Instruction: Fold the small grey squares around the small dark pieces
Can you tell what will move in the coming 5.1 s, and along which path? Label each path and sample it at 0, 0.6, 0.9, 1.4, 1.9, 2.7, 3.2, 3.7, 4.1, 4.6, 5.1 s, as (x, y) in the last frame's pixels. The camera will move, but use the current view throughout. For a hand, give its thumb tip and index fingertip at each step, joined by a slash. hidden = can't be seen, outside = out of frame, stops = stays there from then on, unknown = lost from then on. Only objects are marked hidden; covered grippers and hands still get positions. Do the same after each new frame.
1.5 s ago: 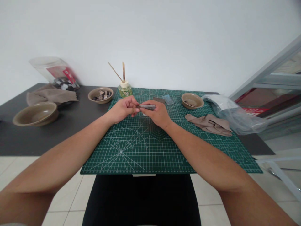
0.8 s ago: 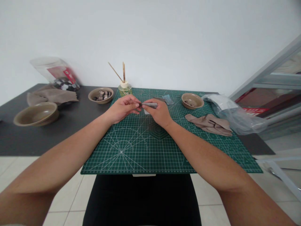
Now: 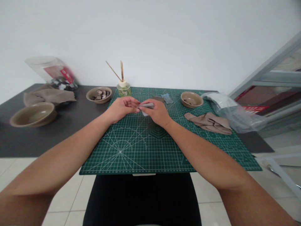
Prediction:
small grey sandpaper square: (147, 107) (147, 107) (146, 106) (146, 108) (146, 108) (146, 107) (146, 108) (150, 104) (149, 106) (143, 117) (142, 120)
small dark piece: (138, 105) hidden hidden hidden hidden hidden hidden (139, 104) (139, 106) (138, 114) (138, 107)
left hand: (141, 112)/(139, 105) (141, 113)/(139, 107) (140, 113)/(139, 107) (140, 114)/(139, 108) (140, 114)/(139, 108) (139, 114)/(139, 108) (139, 114)/(139, 108) (140, 108)/(140, 105) (140, 108)/(141, 105) (138, 121)/(137, 111) (138, 112)/(136, 104)
right hand: (139, 107)/(139, 107) (137, 107)/(139, 108) (138, 107)/(139, 107) (137, 109)/(137, 109) (137, 110)/(138, 109) (137, 110)/(139, 109) (138, 110)/(139, 109) (143, 103)/(145, 102) (146, 104)/(149, 100) (138, 114)/(139, 107) (140, 107)/(139, 105)

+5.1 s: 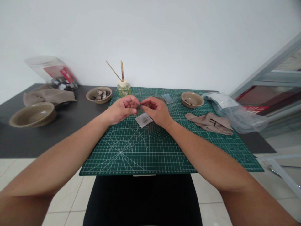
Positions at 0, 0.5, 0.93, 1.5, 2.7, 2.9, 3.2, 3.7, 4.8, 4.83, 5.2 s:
small dark piece: (139, 107) (137, 105) (134, 100) (138, 106) (141, 110) (142, 110) (142, 109) (140, 106) (141, 106) stops
left hand: (139, 112)/(137, 104) (137, 110)/(136, 102) (136, 104)/(133, 98) (138, 109)/(136, 102) (140, 115)/(141, 109) (140, 115)/(141, 109) (140, 114)/(140, 108) (140, 110)/(139, 106) (134, 112)/(138, 105) stops
right hand: (141, 107)/(140, 105) (138, 109)/(139, 107) (141, 107)/(142, 107) (141, 112)/(141, 112) (140, 115)/(143, 115) (141, 114)/(144, 114) (142, 112)/(144, 112) (139, 104)/(140, 106) (141, 108)/(142, 105) (141, 108)/(142, 105) (145, 106)/(145, 103)

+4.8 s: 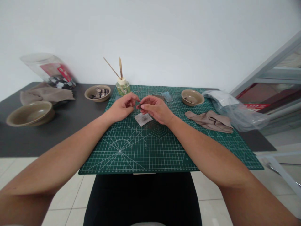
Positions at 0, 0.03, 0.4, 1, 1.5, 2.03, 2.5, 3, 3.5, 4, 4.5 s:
small grey sandpaper square: (143, 119) (143, 119) (143, 119) (143, 119) (140, 112) stops
small dark piece: (140, 104) (140, 104) (143, 104) (145, 104) (145, 105) (142, 109) (143, 110) (142, 111) stops
left hand: (134, 110)/(138, 103) (133, 110)/(138, 103) (133, 110)/(138, 104) (141, 115)/(143, 112) (140, 114)/(140, 107) (140, 115)/(139, 112) stops
right hand: (140, 106)/(141, 103) (140, 106)/(142, 104) (144, 104)/(144, 102) (145, 102)/(145, 99) (143, 108)/(145, 104) (140, 113)/(142, 110) (142, 116)/(141, 107) (142, 115)/(141, 115) (137, 116)/(140, 116) (140, 116)/(143, 115) (140, 117)/(142, 117)

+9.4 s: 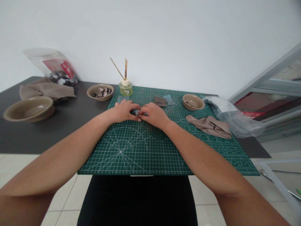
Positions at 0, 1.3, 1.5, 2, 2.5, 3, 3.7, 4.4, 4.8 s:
small dark piece: (139, 112) (141, 114) (140, 112) (143, 111) (141, 113) (141, 111) (136, 105) (136, 105) (135, 101)
left hand: (141, 120)/(139, 112) (141, 120)/(140, 111) (141, 120)/(140, 112) (142, 120)/(141, 111) (141, 120)/(140, 111) (141, 119)/(139, 112) (137, 109)/(135, 105) (135, 107)/(137, 110) (136, 103)/(138, 103)
right hand: (138, 117)/(140, 117) (139, 119)/(142, 119) (139, 116)/(141, 117) (143, 113)/(144, 115) (139, 119)/(141, 119) (141, 115)/(141, 114) (144, 119)/(141, 109) (145, 111)/(144, 111) (141, 115)/(141, 114)

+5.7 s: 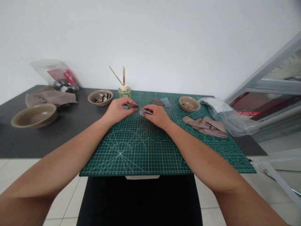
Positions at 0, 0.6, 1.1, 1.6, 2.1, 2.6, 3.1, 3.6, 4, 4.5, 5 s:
small grey sandpaper square: (144, 112) (141, 110) (140, 108) (140, 108) (140, 108) (138, 110) (141, 108) stops
right hand: (143, 113)/(140, 112) (141, 111)/(133, 105) (143, 112)/(135, 102) (142, 112)/(135, 102) (141, 112)/(135, 102) (140, 113)/(134, 103) (142, 112)/(136, 102) stops

